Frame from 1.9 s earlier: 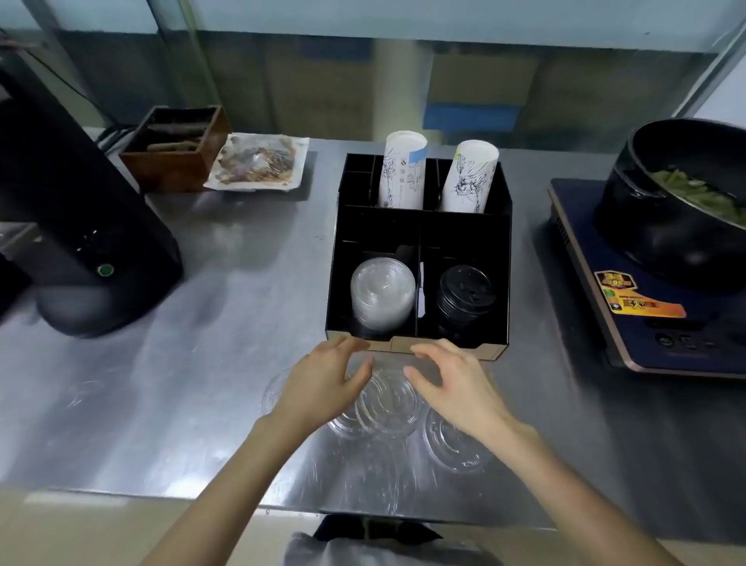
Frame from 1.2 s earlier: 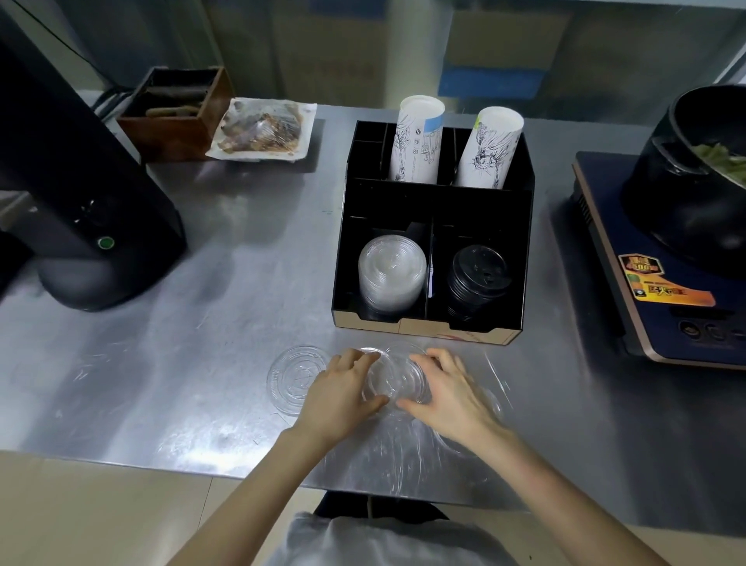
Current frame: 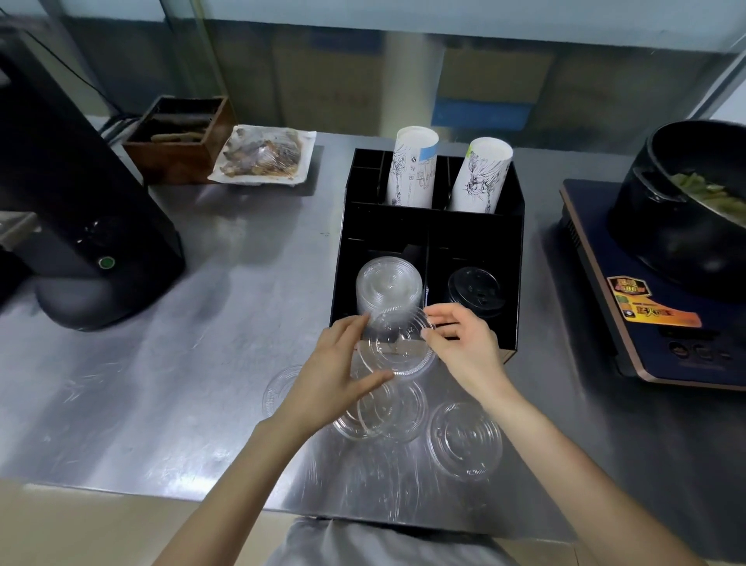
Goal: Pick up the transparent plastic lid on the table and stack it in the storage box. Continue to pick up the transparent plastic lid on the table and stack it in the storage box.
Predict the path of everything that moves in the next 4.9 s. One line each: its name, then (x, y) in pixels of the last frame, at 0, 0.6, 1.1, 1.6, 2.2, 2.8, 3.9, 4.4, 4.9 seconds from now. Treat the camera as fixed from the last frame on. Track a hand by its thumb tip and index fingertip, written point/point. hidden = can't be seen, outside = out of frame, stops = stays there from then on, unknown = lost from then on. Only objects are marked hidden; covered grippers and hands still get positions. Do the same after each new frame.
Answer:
transparent plastic lid: (399, 340) (392, 282) (389, 281) (390, 280) (389, 282) (389, 282) hidden hidden hidden
transparent plastic lid: (361, 406) (361, 406) (361, 406) (361, 406) (361, 406) (368, 399) (390, 289) (391, 279) (392, 280)
left hand: (392, 368)/(371, 307) (393, 318)/(366, 256) (392, 307)/(365, 256) (380, 311)/(362, 261) (363, 386)/(348, 343) (377, 435)/(350, 366) (393, 322)/(373, 274) (391, 310)/(371, 268) (389, 310)/(375, 262)
right hand: (422, 327)/(422, 307) (415, 275)/(414, 253) (404, 282)/(408, 257) (404, 282)/(407, 256) (378, 377)/(378, 338) (380, 426)/(377, 367) (405, 322)/(403, 279) (407, 308)/(407, 274) (406, 304)/(407, 271)

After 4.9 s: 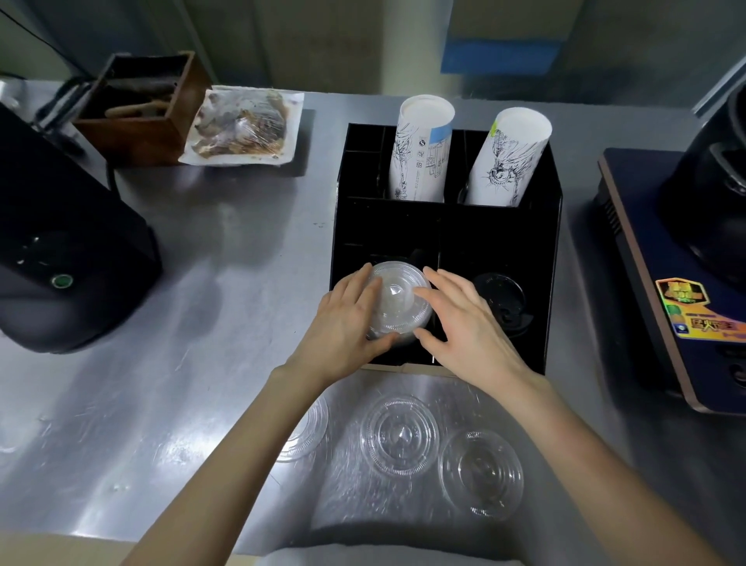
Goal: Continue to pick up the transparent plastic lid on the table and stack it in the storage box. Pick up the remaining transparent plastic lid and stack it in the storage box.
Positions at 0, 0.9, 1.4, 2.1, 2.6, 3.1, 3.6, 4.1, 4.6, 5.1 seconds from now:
transparent plastic lid: (400, 435) (400, 435) (401, 440) (400, 433) (408, 365) (398, 295) stops
left hand: (394, 333)/(377, 274) (394, 449)/(383, 387) (394, 482)/(381, 413) (387, 476)/(389, 424) (389, 407)/(387, 366) (381, 336)/(380, 299) (378, 334)/(377, 302) (386, 342)/(380, 294) (448, 450)/(437, 381) (480, 524)/(470, 430)
right hand: (415, 327)/(415, 286) (417, 439)/(420, 383) (414, 474)/(407, 407) (420, 478)/(415, 420) (429, 412)/(424, 354) (417, 332)/(416, 288) (414, 324)/(413, 283) (423, 336)/(423, 282) (470, 422)/(471, 369) (487, 519)/(495, 439)

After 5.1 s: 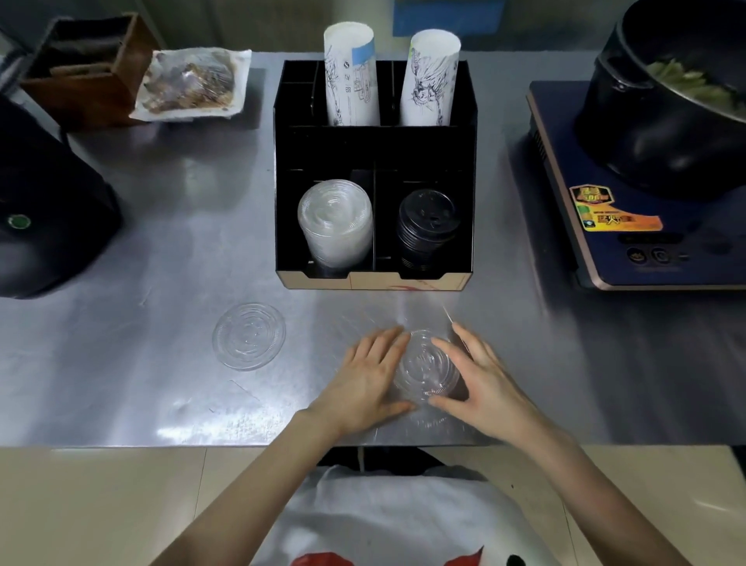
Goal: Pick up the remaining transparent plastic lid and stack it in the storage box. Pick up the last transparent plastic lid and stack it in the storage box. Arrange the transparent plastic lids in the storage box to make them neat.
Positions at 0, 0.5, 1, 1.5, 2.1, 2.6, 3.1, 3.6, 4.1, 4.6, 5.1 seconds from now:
transparent plastic lid: (425, 363) (420, 360) (389, 333) (348, 265) (334, 205) stops
left hand: (421, 400)/(410, 324) (416, 392)/(405, 326) (383, 365)/(375, 310) (340, 297)/(331, 248) (323, 233)/(316, 199) (330, 244)/(324, 215) (324, 246)/(319, 217) (256, 297)/(250, 270) (259, 356)/(234, 312) (254, 366)/(240, 323) (255, 360)/(248, 315)
right hand: (426, 394)/(431, 329) (428, 392)/(432, 336) (397, 365)/(398, 319) (357, 299)/(360, 255) (342, 233)/(342, 193) (347, 236)/(347, 199) (342, 236)/(345, 192) (269, 293)/(260, 265) (267, 354)/(252, 307) (274, 345)/(257, 309) (283, 346)/(272, 318)

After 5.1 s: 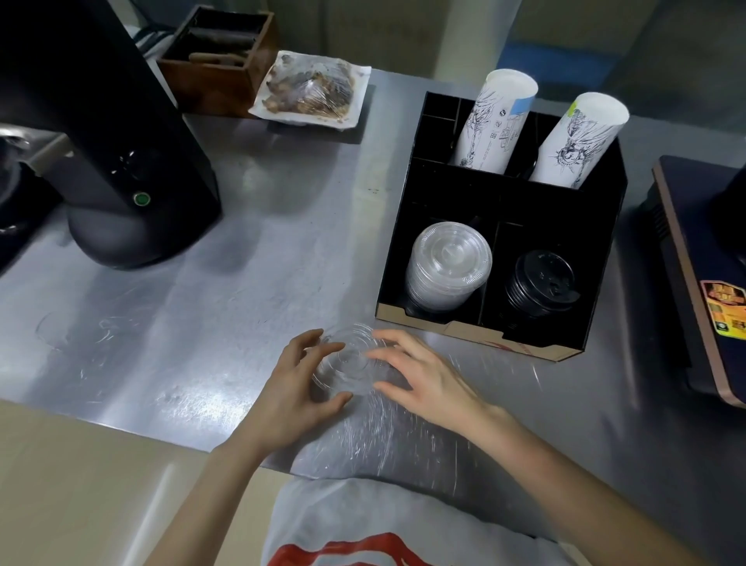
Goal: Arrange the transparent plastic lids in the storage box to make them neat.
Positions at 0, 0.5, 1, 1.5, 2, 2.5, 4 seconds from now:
transparent plastic lid: (349, 359) (385, 327) (450, 285) (457, 258) (458, 252) stops
left hand: (352, 395)/(348, 343) (390, 371)/(385, 312) (448, 326)/(433, 268) (459, 295)/(439, 243) (456, 285)/(438, 239) (451, 283)/(433, 242) (446, 287)/(425, 228)
right hand: (374, 382)/(366, 349) (419, 354)/(410, 323) (476, 321)/(470, 289) (478, 296)/(477, 266) (477, 286)/(475, 258) (463, 283)/(469, 255) (465, 284)/(473, 250)

